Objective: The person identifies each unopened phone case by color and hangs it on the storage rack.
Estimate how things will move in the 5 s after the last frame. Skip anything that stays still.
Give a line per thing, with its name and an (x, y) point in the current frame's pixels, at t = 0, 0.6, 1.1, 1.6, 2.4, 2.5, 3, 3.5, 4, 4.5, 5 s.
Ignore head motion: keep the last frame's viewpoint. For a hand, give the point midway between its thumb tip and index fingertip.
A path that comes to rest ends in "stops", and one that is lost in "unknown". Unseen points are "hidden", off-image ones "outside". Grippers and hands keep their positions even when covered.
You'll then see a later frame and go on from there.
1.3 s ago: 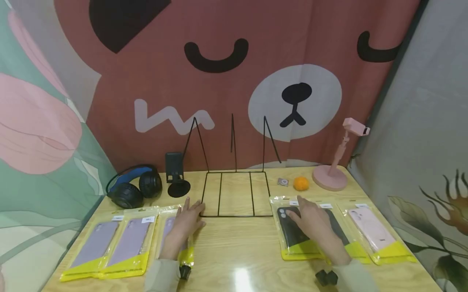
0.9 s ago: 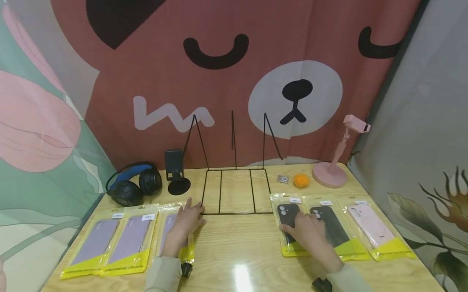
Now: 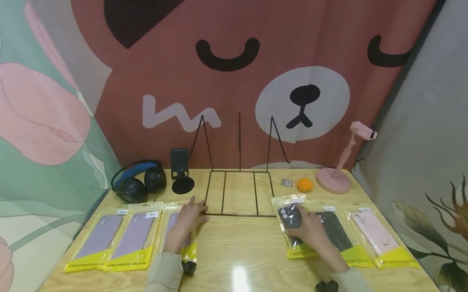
black phone case in yellow packet: (294, 225) (263, 201) (249, 187) (241, 164) (243, 144) (238, 137) stops
black phone case in yellow packet: (337, 233) (337, 233) (337, 233) (337, 233) (337, 233) (337, 233) (337, 233) (330, 233) (327, 233) (328, 234) (308, 227)
right hand: (293, 219) (273, 192) (259, 179) (252, 158) (253, 144) (260, 151) (321, 213) (331, 233) (327, 228) (327, 224) (308, 221)

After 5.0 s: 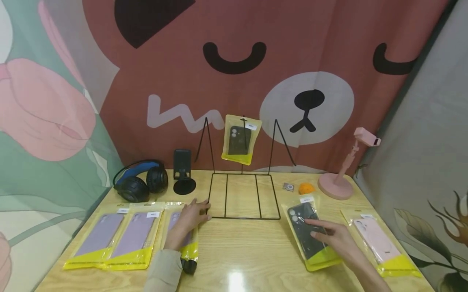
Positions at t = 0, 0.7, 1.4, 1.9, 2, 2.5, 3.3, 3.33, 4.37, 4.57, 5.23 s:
black phone case in yellow packet: (310, 231) (256, 191) (249, 184) (249, 189) (249, 189) (247, 182) (243, 152) stops
right hand: (310, 226) (260, 196) (252, 185) (254, 192) (255, 191) (251, 182) (246, 154) (246, 154) unknown

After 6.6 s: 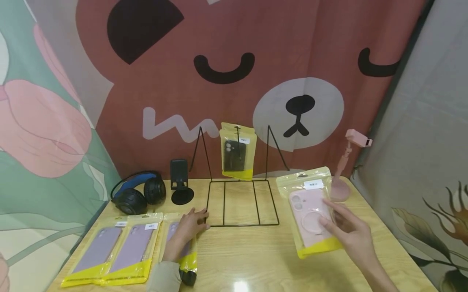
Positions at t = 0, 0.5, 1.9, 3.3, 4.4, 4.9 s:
pink phone case in yellow packet: (312, 213) (293, 206) (273, 161) (273, 157) stops
right hand: (325, 212) (307, 203) (284, 161) (277, 218) stops

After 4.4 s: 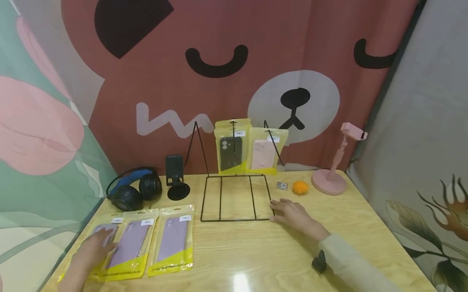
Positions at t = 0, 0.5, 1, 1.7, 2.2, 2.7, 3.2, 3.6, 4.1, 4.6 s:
purple phone case in yellow packet: hidden (96, 245) (94, 242) (77, 226) (122, 205) (168, 204) (178, 199) (189, 181) (194, 163) (197, 155)

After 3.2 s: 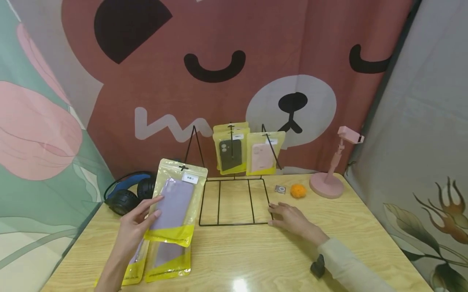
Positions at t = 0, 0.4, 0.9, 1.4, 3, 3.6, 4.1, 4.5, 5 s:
purple phone case in yellow packet: (175, 203) (187, 184) (192, 166) (196, 158) stops
purple phone case in yellow packet: (133, 256) (133, 256) (133, 256) (133, 256) (131, 249) (128, 253) (118, 240) (148, 220) (172, 212)
left hand: (162, 204) (176, 187) (184, 172) (188, 166) (136, 243) (127, 241) (115, 227) (139, 212) (166, 202)

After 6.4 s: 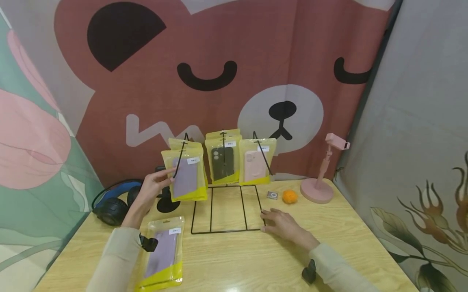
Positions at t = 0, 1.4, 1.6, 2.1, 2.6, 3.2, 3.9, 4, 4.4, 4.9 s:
purple phone case in yellow packet: (162, 254) (164, 254) (162, 254) (162, 252) (159, 247) (167, 223) (173, 215) (173, 214) (176, 209) (183, 190)
left hand: (177, 173) (168, 248) (169, 247) (166, 242) (160, 238) (159, 222) (167, 213) (168, 211) (170, 206) (178, 189)

